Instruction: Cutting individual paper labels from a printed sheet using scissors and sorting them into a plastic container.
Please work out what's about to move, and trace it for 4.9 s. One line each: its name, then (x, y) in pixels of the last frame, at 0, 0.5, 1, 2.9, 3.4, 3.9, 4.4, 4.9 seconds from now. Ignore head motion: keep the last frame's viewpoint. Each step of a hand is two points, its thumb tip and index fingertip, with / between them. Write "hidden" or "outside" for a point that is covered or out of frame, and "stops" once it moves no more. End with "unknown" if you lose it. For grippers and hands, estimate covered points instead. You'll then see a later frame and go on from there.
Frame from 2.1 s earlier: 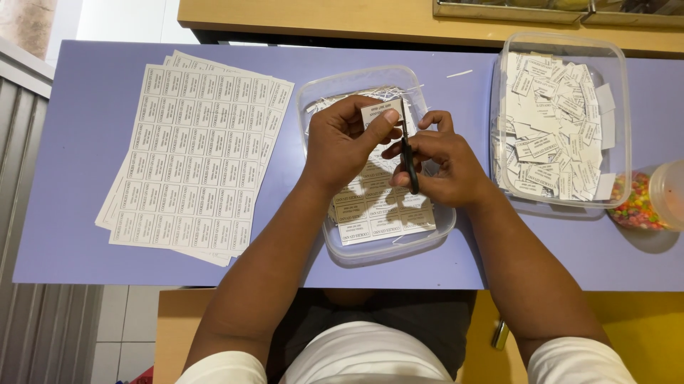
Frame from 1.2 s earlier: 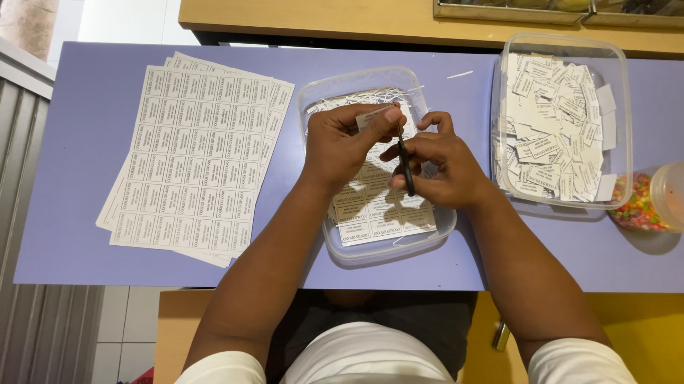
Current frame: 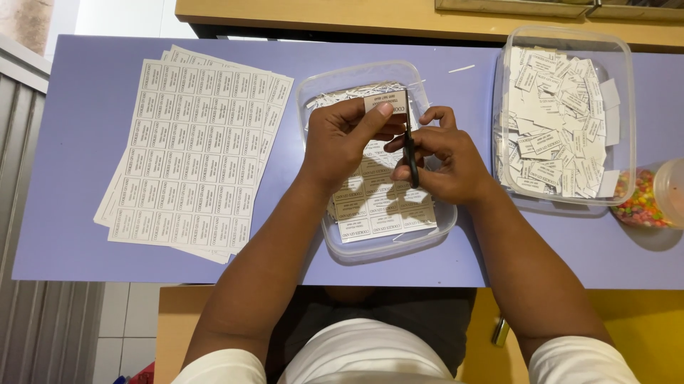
black-handled scissors: (409, 139) (411, 135) (420, 124) (400, 136) (425, 117) (463, 94) (462, 94) (455, 94)
right hand: (388, 177)/(394, 161) (390, 173)/(394, 157) (397, 157)/(395, 138) (385, 165)/(386, 143) (408, 147)/(403, 123) (433, 110)/(433, 96) (433, 109)/(433, 95) (423, 114)/(426, 98)

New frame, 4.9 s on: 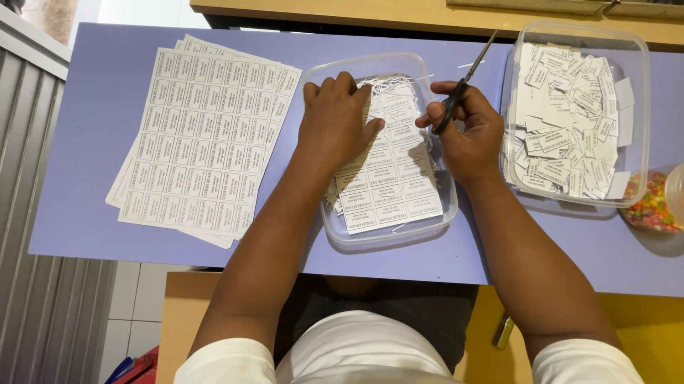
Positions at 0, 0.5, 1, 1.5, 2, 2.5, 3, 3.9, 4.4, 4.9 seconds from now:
black-handled scissors: (461, 86) (461, 87) (504, 85) (492, 82) (447, 96) (441, 99) (473, 84) (491, 83) (537, 81) (424, 126)
partial sheet of printed labels: (389, 176) (385, 172) (389, 160) (385, 177) (384, 161) (383, 174) stops
strip of printed labels: hidden (408, 106) (408, 106) (408, 106) (408, 106) (408, 106) (420, 114) (417, 117) hidden (404, 104)
left hand: (377, 122)/(367, 90) (369, 113)/(374, 109) (369, 106)/(374, 105) (368, 175)/(377, 171) (329, 149)/(381, 96) (385, 106)/(383, 105) (406, 128)/(395, 98) (414, 80)/(410, 76) (392, 5)/(387, 7) (382, 71)/(384, 59)
right hand: (427, 105)/(431, 90) (428, 106)/(432, 90) (468, 97)/(475, 81) (457, 98)/(462, 83) (413, 116)/(421, 114) (413, 124)/(415, 108) (444, 96)/(447, 84) (456, 95)/(463, 79) (508, 83)/(509, 68) (408, 150)/(419, 100)

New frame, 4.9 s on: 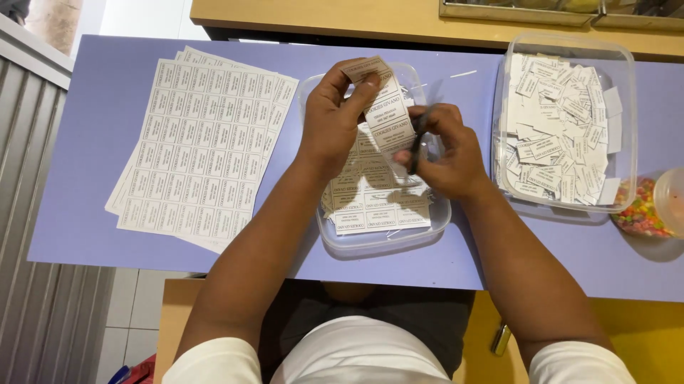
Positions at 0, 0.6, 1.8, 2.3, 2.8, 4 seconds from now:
black-handled scissors: (418, 133) (439, 110) (428, 124) (408, 152) (405, 158) (404, 159)
strip of printed labels: (389, 115) (395, 98) (363, 111) (324, 119) (320, 118) (313, 132)
left hand: (376, 81)/(378, 70) (407, 124)/(406, 111) (374, 118)/(385, 119) (359, 119)/(359, 118) (367, 116)/(364, 117) (372, 124)/(372, 132)
right hand: (403, 157)/(413, 109) (407, 139)/(429, 111) (405, 166)/(406, 133) (402, 193)/(397, 167) stops

